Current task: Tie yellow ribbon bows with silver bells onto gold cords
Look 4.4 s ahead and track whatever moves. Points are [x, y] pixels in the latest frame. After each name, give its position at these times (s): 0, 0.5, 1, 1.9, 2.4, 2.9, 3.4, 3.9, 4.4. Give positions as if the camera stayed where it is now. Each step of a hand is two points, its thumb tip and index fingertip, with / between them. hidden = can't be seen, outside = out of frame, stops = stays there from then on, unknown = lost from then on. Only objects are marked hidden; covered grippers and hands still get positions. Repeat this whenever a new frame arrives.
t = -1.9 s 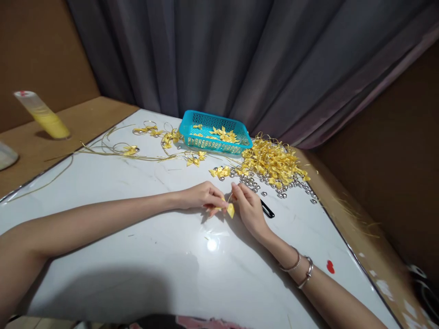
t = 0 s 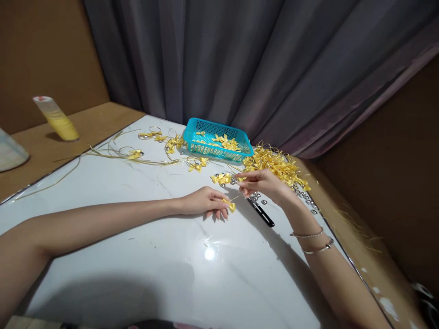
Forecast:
yellow ribbon bow with gold cord: [231, 207] [235, 213] [234, 213] [234, 215] [235, 216] [234, 213] [234, 198] stops
small silver bell: hidden hidden hidden hidden [232, 192] [240, 186] [231, 202] [225, 202] [231, 208]
left hand: [232, 206]/[232, 212] [237, 214]/[237, 220] [235, 213]/[234, 221] [235, 215]/[237, 221] [236, 216]/[235, 225] [236, 213]/[233, 219] [234, 200]/[233, 206] [232, 195]/[234, 198] [234, 197]/[229, 203]
right hand: [238, 185]/[233, 178] [244, 191]/[241, 189] [230, 177]/[229, 176] [250, 197]/[243, 201] [235, 200]/[231, 200] [242, 183]/[242, 184] [250, 206]/[252, 209] [240, 211]/[234, 205] [236, 208]/[234, 212]

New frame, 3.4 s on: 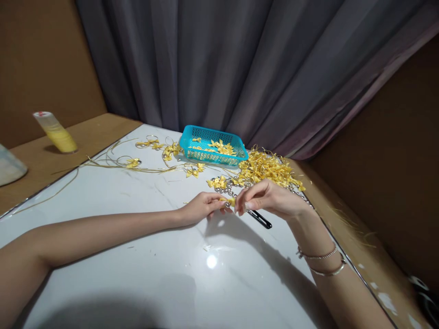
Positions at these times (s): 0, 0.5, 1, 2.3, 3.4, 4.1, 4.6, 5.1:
small silver bell: [227, 205] [222, 205] [227, 211] [235, 214] [226, 209] [229, 223] [228, 225] hidden
left hand: [230, 203]/[230, 209] [228, 198]/[230, 201] [230, 200]/[226, 207] [229, 200]/[226, 206] [226, 195]/[226, 199] [228, 201]/[226, 207] [229, 203]/[224, 212] [223, 209]/[223, 216]
right hand: [245, 207]/[246, 211] [236, 214]/[231, 208] [232, 211]/[231, 214] [243, 203]/[244, 209] [232, 213]/[233, 213] [231, 215]/[233, 226] [231, 213]/[232, 224] [228, 217]/[230, 230]

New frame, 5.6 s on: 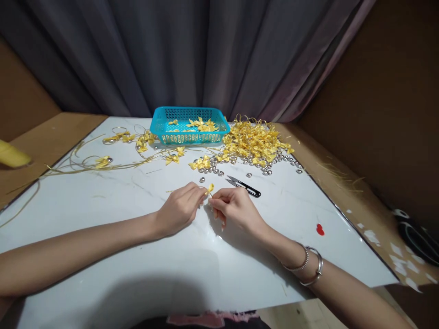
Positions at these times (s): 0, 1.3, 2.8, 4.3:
yellow ribbon bow with gold cord: [210, 188] [208, 182] [221, 215] [220, 213]
left hand: [202, 197]/[209, 197] [200, 192]/[207, 191] [206, 218]/[217, 220] [206, 215]/[220, 216]
right hand: [212, 202]/[216, 214] [212, 196]/[211, 199] [236, 170]/[220, 176] [207, 202]/[215, 216]

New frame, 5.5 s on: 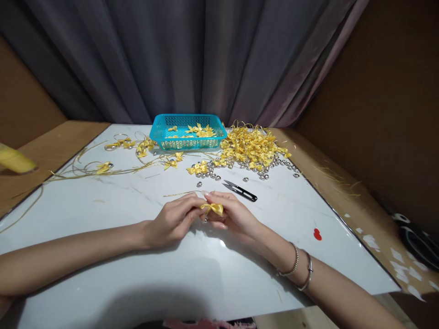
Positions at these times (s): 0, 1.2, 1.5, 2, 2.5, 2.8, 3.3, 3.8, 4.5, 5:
yellow ribbon bow with gold cord: [214, 208] [211, 202] [207, 197] [210, 194] [206, 194] [209, 191] [210, 195] [210, 196] [210, 190] [209, 194]
small silver bell: [205, 219] [211, 204] [210, 203] [212, 201] [208, 202] [205, 194] [205, 196] [206, 197] [205, 192] [203, 195]
left hand: [200, 210]/[210, 212] [202, 203]/[204, 211] [201, 202]/[204, 205] [202, 202]/[207, 201] [203, 201]/[204, 211] [202, 191]/[200, 204] [203, 193]/[194, 208] [204, 194]/[196, 207] [205, 187]/[201, 199] [204, 191]/[201, 199]
right hand: [204, 193]/[208, 210] [228, 170]/[221, 180] [210, 196]/[220, 215] [212, 194]/[210, 208] [209, 197]/[209, 212] [216, 189]/[213, 176] [203, 204]/[202, 212] [204, 203]/[209, 199] [206, 193]/[215, 205] [209, 199]/[215, 204]

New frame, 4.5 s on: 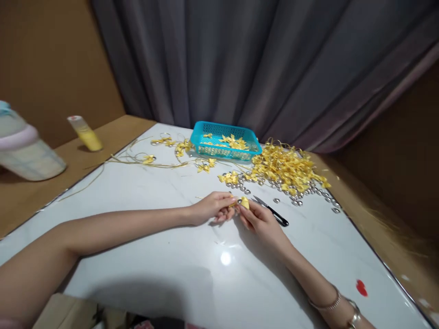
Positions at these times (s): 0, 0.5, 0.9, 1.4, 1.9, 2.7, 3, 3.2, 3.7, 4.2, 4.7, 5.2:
yellow ribbon bow with gold cord: [244, 203] [242, 207] [243, 207] [245, 207] [246, 208] [247, 215] [247, 213] [248, 212] [243, 205] [242, 206] [241, 206] [238, 209]
small silver bell: [239, 203] [236, 206] [236, 207] [238, 211] [239, 213] [239, 220] [240, 217] [240, 215] [239, 213] [237, 211] [234, 209] hidden
left hand: [240, 199]/[233, 210] [241, 203]/[234, 209] [242, 202]/[229, 210] [239, 205]/[229, 215] [239, 206]/[228, 218] [241, 210]/[230, 221] [240, 208]/[228, 220] [241, 208]/[233, 218] [241, 206]/[244, 215] [241, 203]/[243, 213] [240, 201]/[234, 213] [236, 205]/[233, 211]
right hand: [239, 205]/[246, 219] [242, 211]/[245, 218] [240, 210]/[245, 218] [241, 208]/[240, 219] [241, 215]/[241, 221] [243, 218]/[252, 230] [243, 228]/[250, 230] [248, 213]/[252, 228] [236, 220]/[240, 225] [247, 208]/[249, 216] [259, 216]/[256, 220] [252, 166]/[245, 166]

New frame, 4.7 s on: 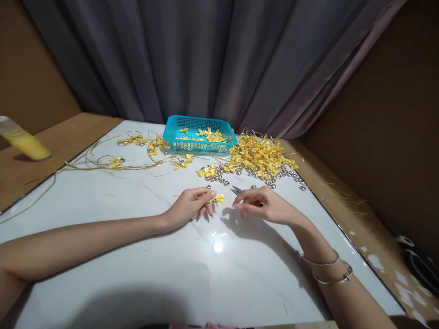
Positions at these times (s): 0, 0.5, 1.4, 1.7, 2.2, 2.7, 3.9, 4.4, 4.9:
yellow ribbon bow with gold cord: [218, 198] [217, 202] [204, 196] [204, 196] [204, 196] [204, 196] [199, 198] [202, 194] [204, 194]
short gold tie strip: hidden hidden [211, 161] [205, 178] [196, 165] [198, 191] [198, 199] [206, 196] [207, 195]
left hand: [218, 193]/[214, 206] [215, 198]/[214, 205] [199, 172]/[219, 168] [204, 182]/[211, 180] [191, 160]/[192, 166] [190, 200]/[191, 211] [205, 194]/[204, 212] [204, 198]/[203, 208] [205, 190]/[206, 205]
right hand: [237, 205]/[235, 209] [229, 157]/[223, 158] [215, 150]/[219, 154] [203, 157]/[203, 159] [206, 169]/[202, 162] [207, 196]/[206, 192] [206, 200]/[207, 203] [210, 201]/[207, 201] [211, 194]/[210, 198]

